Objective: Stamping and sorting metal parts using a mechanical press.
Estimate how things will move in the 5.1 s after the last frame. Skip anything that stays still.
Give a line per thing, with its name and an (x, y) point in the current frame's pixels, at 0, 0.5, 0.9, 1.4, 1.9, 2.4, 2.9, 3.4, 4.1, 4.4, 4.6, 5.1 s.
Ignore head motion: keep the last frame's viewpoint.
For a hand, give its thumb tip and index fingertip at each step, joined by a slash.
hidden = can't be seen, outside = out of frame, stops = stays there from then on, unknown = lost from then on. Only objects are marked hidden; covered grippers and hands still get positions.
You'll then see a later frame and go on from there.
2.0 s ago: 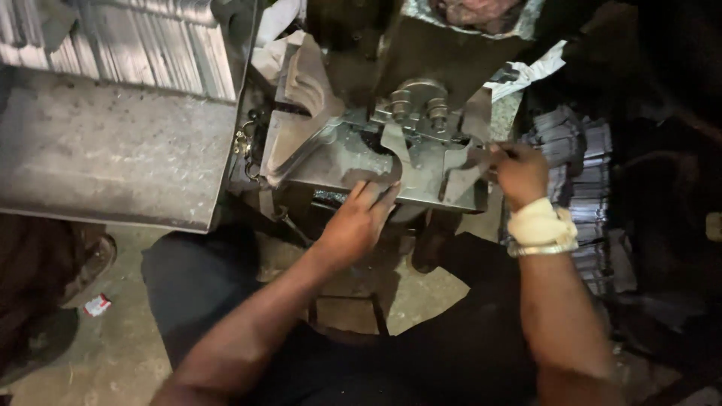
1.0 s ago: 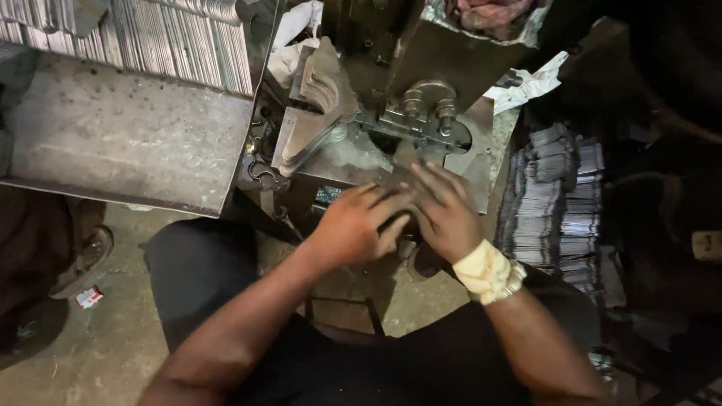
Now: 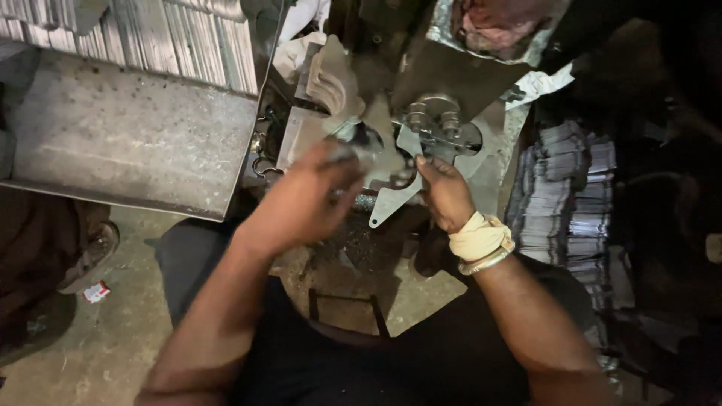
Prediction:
flat notched metal plate: (417, 178) (476, 179) (489, 143) (484, 150) (484, 150) (484, 150) (484, 150) hidden hidden hidden hidden hidden
flat notched metal plate: (386, 156) (408, 168) (419, 167) (414, 163) (415, 192) (416, 175) (421, 190) (489, 135) (486, 147) stops
flat notched metal plate: (349, 106) (349, 106) (349, 106) (349, 106) (349, 106) (349, 106) (407, 174) (414, 161) (410, 159) (401, 202) (415, 187) (415, 174)
left hand: (356, 184)/(366, 159) (389, 207)/(396, 179) (395, 215)/(405, 185) (396, 213)/(408, 184) (343, 155)/(337, 119) (327, 137)/(326, 110) (375, 217)/(386, 192) (395, 206)/(401, 174) (393, 207)/(401, 183) (384, 204)/(385, 173) (338, 146)/(333, 109) (320, 138)/(323, 112)
right hand: (421, 158)/(417, 168) (484, 175)/(479, 171) (491, 131)/(499, 127) (419, 195)/(412, 165) (420, 185)/(411, 190) (419, 156)/(409, 163) (430, 172)/(425, 176) (500, 127)/(504, 121) (410, 195)/(401, 165) (415, 203)/(410, 187) (423, 178)/(412, 184) (415, 155)/(407, 163)

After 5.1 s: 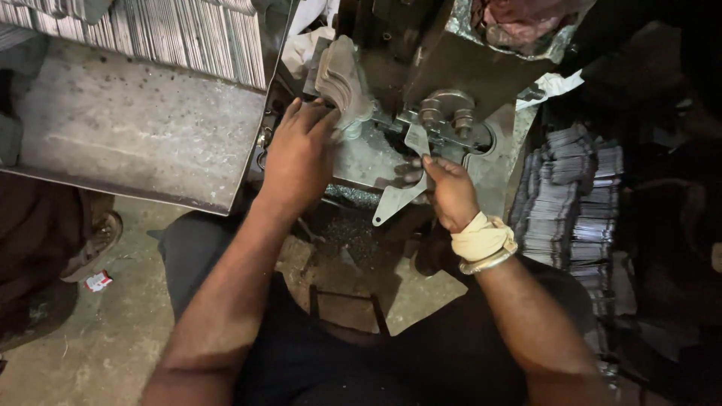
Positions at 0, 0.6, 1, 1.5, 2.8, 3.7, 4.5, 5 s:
flat notched metal plate: (426, 177) (475, 184) (497, 147) (504, 162) (504, 162) hidden hidden hidden
flat notched metal plate: (359, 104) (422, 162) (430, 163) (436, 167) (431, 186) (499, 154) (501, 162) (501, 162)
flat notched metal plate: hidden (363, 107) (363, 107) (363, 107) (363, 107) (429, 174) (411, 209) (429, 186)
left hand: (335, 137)/(339, 112) (394, 202)/(410, 176) (402, 210)/(414, 183) (409, 209)/(423, 185) (341, 144)/(349, 118) (400, 219)/(415, 189) (402, 216)/(399, 185) (339, 152)/(343, 124)
right hand: (426, 159)/(418, 166) (486, 179)/(482, 176) (502, 133)/(515, 134) (442, 195)/(440, 167) (434, 166)/(424, 171) (507, 142)/(510, 138) (425, 212)/(417, 193) (429, 167)/(420, 175)

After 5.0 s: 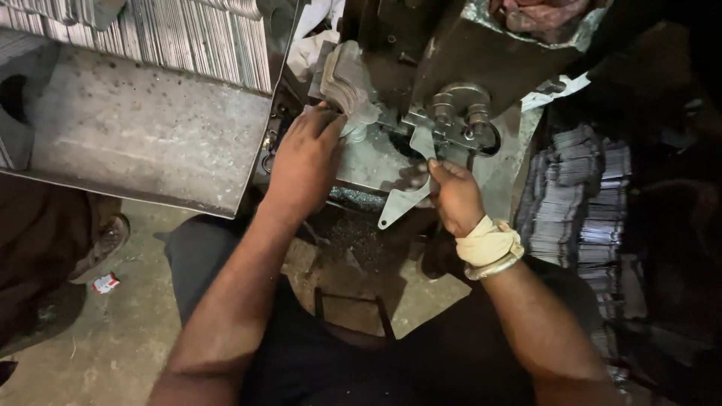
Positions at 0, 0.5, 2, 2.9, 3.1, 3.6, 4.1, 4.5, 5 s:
flat notched metal plate: (431, 178) (429, 173) (507, 148) (507, 148) (507, 148) hidden hidden hidden hidden
flat notched metal plate: (361, 108) (404, 154) (433, 159) (433, 170) (433, 168) (484, 168) (516, 163) (506, 147) (506, 147)
bluish notched metal plate: hidden (365, 101) (365, 101) (365, 101) (365, 101) (363, 114) (434, 168) (429, 168) (430, 155)
left hand: (340, 144)/(343, 116) (370, 190)/(379, 168) (408, 211)/(421, 185) (345, 138)/(350, 108) (346, 137)/(344, 110) (344, 144)/(352, 123) (414, 205)/(421, 181) (406, 210)/(416, 183) (410, 205)/(422, 179)
right hand: (431, 160)/(422, 168) (434, 156)/(430, 164) (431, 196)/(423, 168) (435, 151)/(427, 157) (436, 151)/(425, 158) (493, 161)/(488, 162) (527, 149)/(523, 150) (508, 130)/(519, 124) (429, 192)/(420, 161)

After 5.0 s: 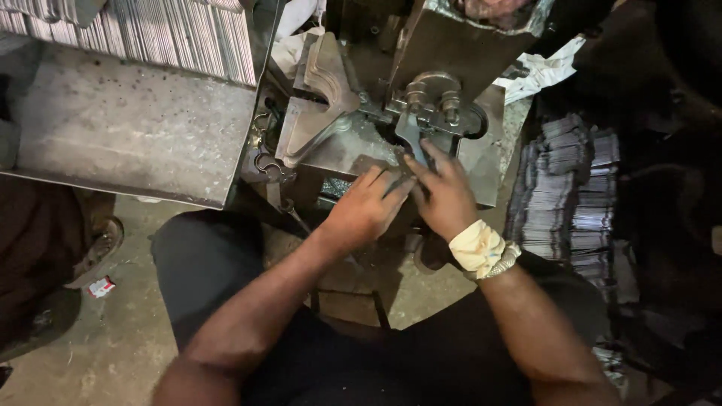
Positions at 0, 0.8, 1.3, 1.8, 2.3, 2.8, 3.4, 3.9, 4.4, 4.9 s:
bluish notched metal plate: (416, 153) (416, 173) (425, 180) (490, 155) (500, 145) (500, 145) (500, 145) (500, 145) hidden hidden
flat notched metal plate: (344, 100) (344, 100) (409, 168) (415, 167) (425, 167) (401, 198) (422, 179) (421, 174) (493, 161) (492, 146)
bluish notched metal plate: hidden hidden (348, 105) (348, 105) (348, 105) (348, 105) (348, 105) (408, 162) (415, 167) (417, 165)
left hand: (399, 204)/(410, 179) (329, 140)/(332, 116) (372, 215)/(384, 189) (385, 214)/(401, 182) (400, 211)/(410, 179) (386, 213)/(392, 176) (333, 144)/(331, 116) (370, 193)/(381, 168) (390, 211)/(401, 183) (396, 206)/(405, 179)
right hand: (417, 191)/(408, 160) (422, 159)/(412, 164) (431, 163)/(424, 163) (499, 149)/(494, 150) (502, 145)/(514, 133) (412, 207)/(409, 191) (425, 160)/(416, 167) (428, 155)/(422, 160) (502, 148)/(506, 149) (486, 152)/(488, 139)

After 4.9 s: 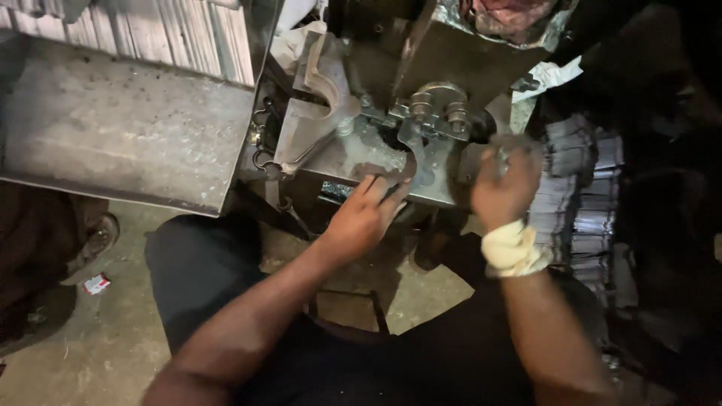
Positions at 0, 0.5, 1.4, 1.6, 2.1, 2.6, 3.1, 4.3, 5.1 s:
bluish notched metal plate: (420, 167) (409, 207) (420, 174) (415, 179) (503, 160) (497, 139) (497, 139) (497, 139) hidden
flat notched metal plate: (343, 104) (343, 104) (343, 108) (396, 168) (416, 169) (419, 165) (418, 164) (418, 172) (502, 146)
flat notched metal plate: hidden hidden hidden (343, 106) (343, 106) (343, 106) (343, 106) (404, 168) (421, 168)
left hand: (397, 208)/(407, 179) (402, 224)/(408, 186) (336, 152)/(341, 125) (367, 209)/(379, 181) (392, 211)/(403, 180) (391, 210)/(407, 176) (400, 211)/(408, 179) (369, 212)/(378, 187) (395, 209)/(406, 178)
right hand: (490, 152)/(492, 139) (421, 212)/(417, 189) (421, 154)/(411, 160) (426, 158)/(421, 167) (518, 146)/(521, 144) (513, 133)/(520, 122) (419, 198)/(413, 173) (422, 158)/(418, 164) (510, 128)/(516, 123)

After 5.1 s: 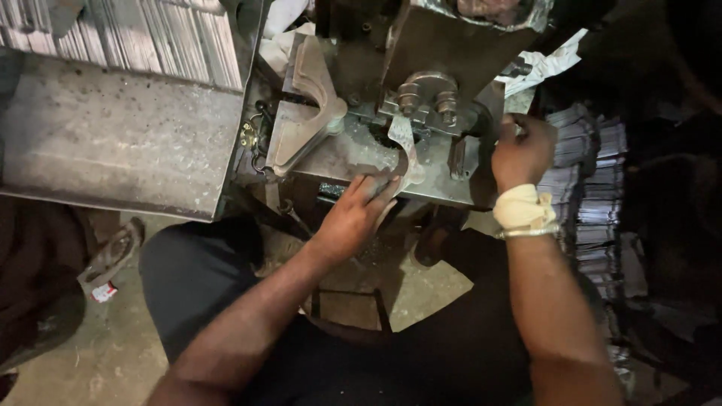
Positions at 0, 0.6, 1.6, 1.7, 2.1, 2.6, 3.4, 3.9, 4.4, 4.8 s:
flat notched metal plate: (413, 165) (404, 159) (416, 166) (417, 166) (478, 171) (495, 138) (495, 138) (495, 138) (495, 138) hidden
flat notched metal plate: (331, 106) (331, 106) (341, 105) (369, 144) (413, 157) (418, 162) (394, 182) (417, 168) (407, 168) (507, 167)
flat notched metal plate: hidden hidden hidden hidden (332, 102) (332, 102) (332, 102) (332, 102) (391, 168) (414, 166)
left hand: (391, 207)/(399, 175) (392, 213)/(400, 184) (325, 145)/(328, 119) (345, 171)/(349, 150) (394, 197)/(399, 174) (401, 203)/(406, 177) (357, 185)/(360, 143) (319, 141)/(317, 115) (358, 210)/(364, 188) (396, 204)/(401, 175)
right hand: (504, 122)/(511, 118) (410, 195)/(404, 171) (420, 152)/(407, 159) (422, 151)/(411, 160) (489, 168)/(488, 166) (513, 125)/(522, 117) (422, 203)/(415, 192) (420, 153)/(409, 165) (416, 150)/(409, 159) (515, 158)/(516, 156)

